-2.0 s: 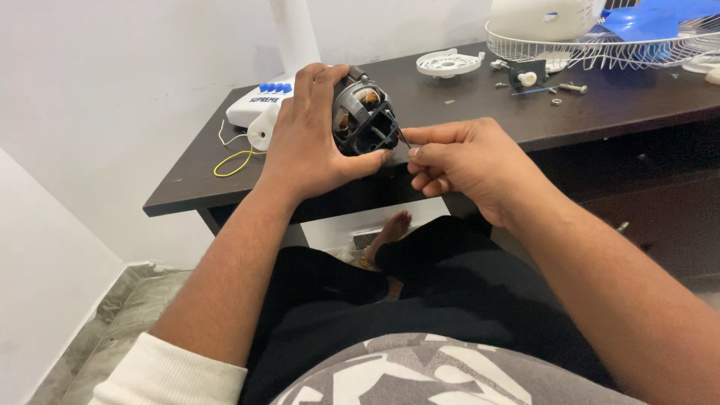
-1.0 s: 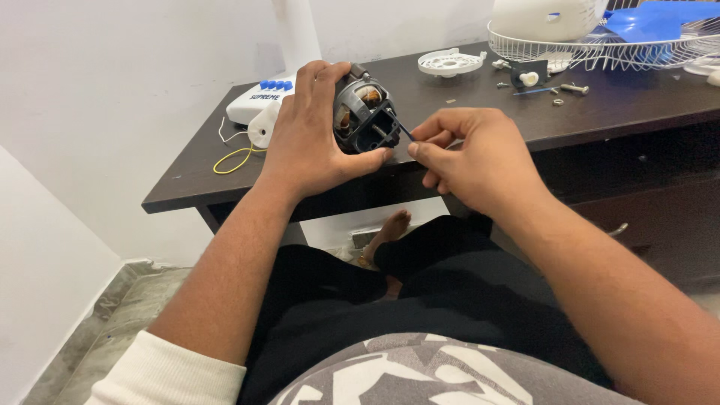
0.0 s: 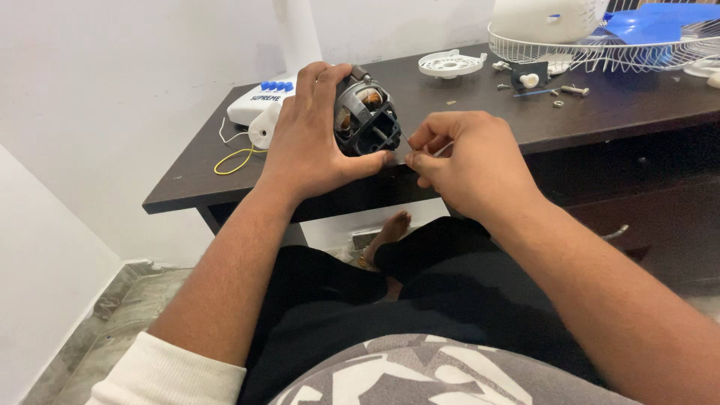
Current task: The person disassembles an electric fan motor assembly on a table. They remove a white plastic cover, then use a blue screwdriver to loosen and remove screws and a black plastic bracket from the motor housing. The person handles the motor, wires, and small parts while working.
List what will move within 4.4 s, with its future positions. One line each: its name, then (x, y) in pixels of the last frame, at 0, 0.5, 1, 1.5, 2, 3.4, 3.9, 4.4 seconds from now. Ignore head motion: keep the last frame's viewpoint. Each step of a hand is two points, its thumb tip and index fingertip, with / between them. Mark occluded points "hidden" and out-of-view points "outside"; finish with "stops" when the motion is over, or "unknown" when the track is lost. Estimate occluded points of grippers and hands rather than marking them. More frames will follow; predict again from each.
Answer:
thin blue screwdriver: (409, 144) (416, 139) (435, 120) (412, 127) hidden (417, 128) (470, 104) (501, 107)
black plastic bracket: (379, 134) (378, 133) (379, 134) (380, 136) (380, 138) (381, 136) (379, 137) (389, 109)
left hand: (378, 166)/(347, 69) (381, 165)/(345, 68) (383, 166)/(346, 65) (383, 169)/(347, 72) (382, 171)/(348, 72) (387, 166)/(351, 68) (385, 168)/(348, 69) (387, 137)/(346, 63)
right hand: (414, 160)/(416, 153) (428, 157)/(422, 143) (450, 137)/(448, 124) (392, 111)/(404, 121) (394, 111)/(399, 127) (427, 142)/(430, 125) (480, 108)/(481, 108) (364, 124)/(398, 72)

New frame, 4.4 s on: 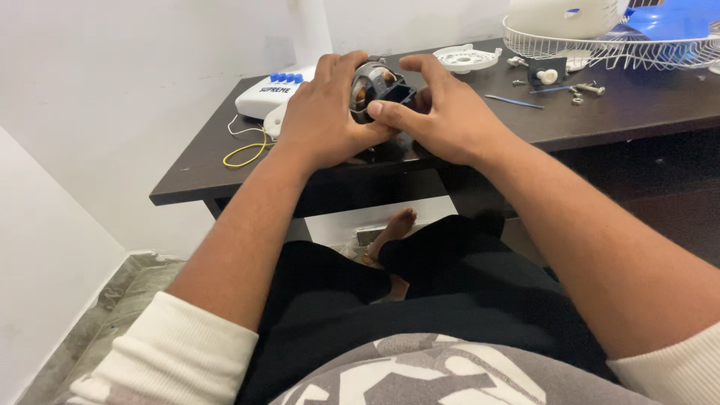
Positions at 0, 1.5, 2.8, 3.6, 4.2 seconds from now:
black plastic bracket: (402, 99) (404, 99) (410, 102) (411, 107) (412, 112)
left hand: (399, 128)/(359, 52) (378, 140)/(362, 55) (378, 135)/(361, 54) stops
right hand: (377, 113)/(412, 63) (396, 122)/(422, 104) (422, 91)/(426, 111) (424, 94)/(430, 108) (426, 105)/(433, 112)

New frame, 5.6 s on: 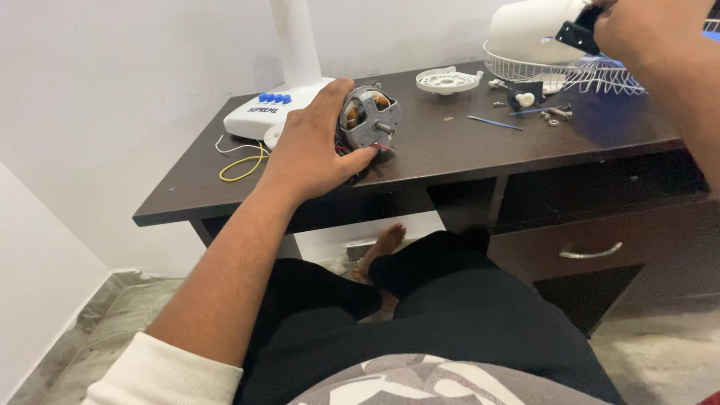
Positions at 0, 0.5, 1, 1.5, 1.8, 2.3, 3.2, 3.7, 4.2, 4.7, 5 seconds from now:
metal fan motor with wires: (366, 118) (361, 121) (366, 119) (367, 118) (368, 118) (377, 110) (378, 113) (380, 107) (372, 104) (361, 110) (361, 111)
black plastic bracket: (581, 30) (571, 46) (557, 69) stops
left hand: (370, 155)/(348, 85) (372, 136)/(343, 85) (370, 136)/(340, 85) (375, 150)/(344, 76) (380, 156)/(349, 75) (368, 154)/(367, 82) (343, 107)/(319, 91) (412, 96)/(361, 140) (385, 128)/(334, 64) (377, 129)/(340, 66) (360, 104)/(338, 66)
right hand: (612, 23)/(616, 20) (555, 34)/(549, 26) (395, 76)/(386, 99) (385, 91)/(386, 102) (372, 106)/(380, 100) (376, 139)/(397, 73) (376, 147)/(401, 72) (372, 155)/(401, 81) (413, 88)/(411, 69) (399, 104)/(397, 97) (403, 92)/(392, 91)

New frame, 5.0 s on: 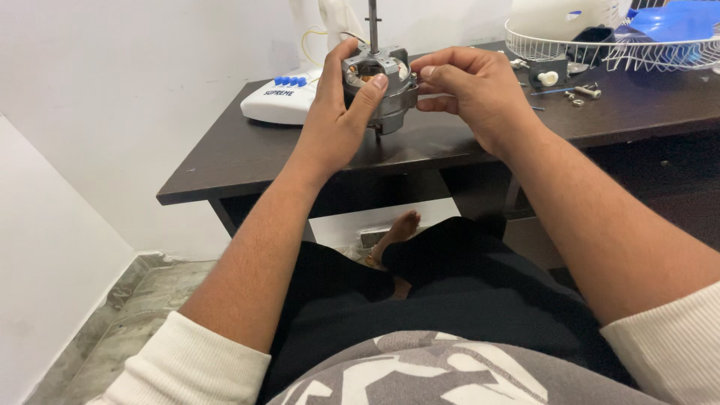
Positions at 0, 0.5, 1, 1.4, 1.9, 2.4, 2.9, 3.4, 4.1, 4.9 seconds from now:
metal fan motor with wires: (379, 90) (382, 88) (427, 99) (421, 100) (421, 102) (416, 92) (417, 92) (416, 93) (420, 94) (414, 91)
left hand: (379, 81)/(355, 43) (373, 78)/(354, 43) (428, 102)/(419, 55) (421, 79)/(421, 51) (419, 74)/(428, 57) (425, 139)/(420, 57) (419, 140)/(426, 63) (419, 140)/(424, 66) (423, 141)/(420, 66) (415, 141)/(412, 62)
right hand: (423, 69)/(412, 68) (428, 65)/(423, 69) (459, 108)/(469, 106) (449, 107)/(456, 115) (447, 104)/(453, 109) (447, 110)/(449, 103) (448, 108)/(450, 112) (440, 107)/(448, 117) (458, 111)/(463, 97) (440, 318)/(438, 307)

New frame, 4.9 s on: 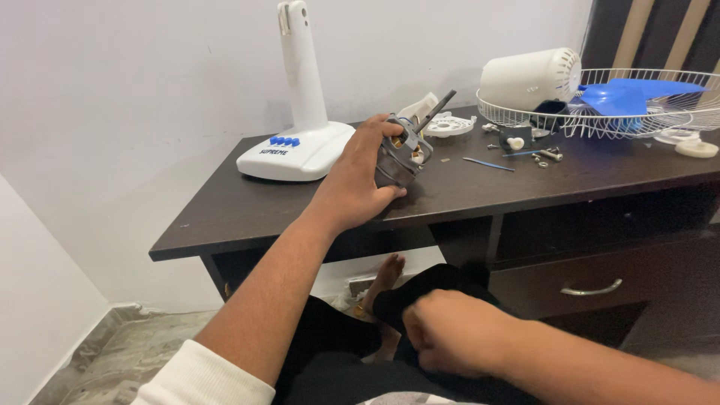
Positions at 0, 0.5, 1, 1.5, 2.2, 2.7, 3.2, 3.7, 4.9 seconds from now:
thin blue screwdriver: (488, 164) (488, 164) (488, 164) (488, 164) (488, 164) (488, 164) (488, 164) (487, 184) (453, 161)
left hand: (404, 195)/(399, 130) (402, 196)/(399, 132) (400, 195)/(398, 130) (401, 194)/(396, 129) (401, 195)/(398, 129) (413, 194)/(399, 127) (414, 187)/(392, 135) (418, 190)/(385, 141) (412, 191)/(375, 120)
right hand: (434, 364)/(432, 353) (423, 389)/(433, 373) (413, 389)/(427, 401) (362, 361)/(372, 356) outside/(370, 378) (362, 338)/(402, 385) (491, 159)/(507, 142) (501, 210)/(505, 191) (446, 150)/(448, 153)

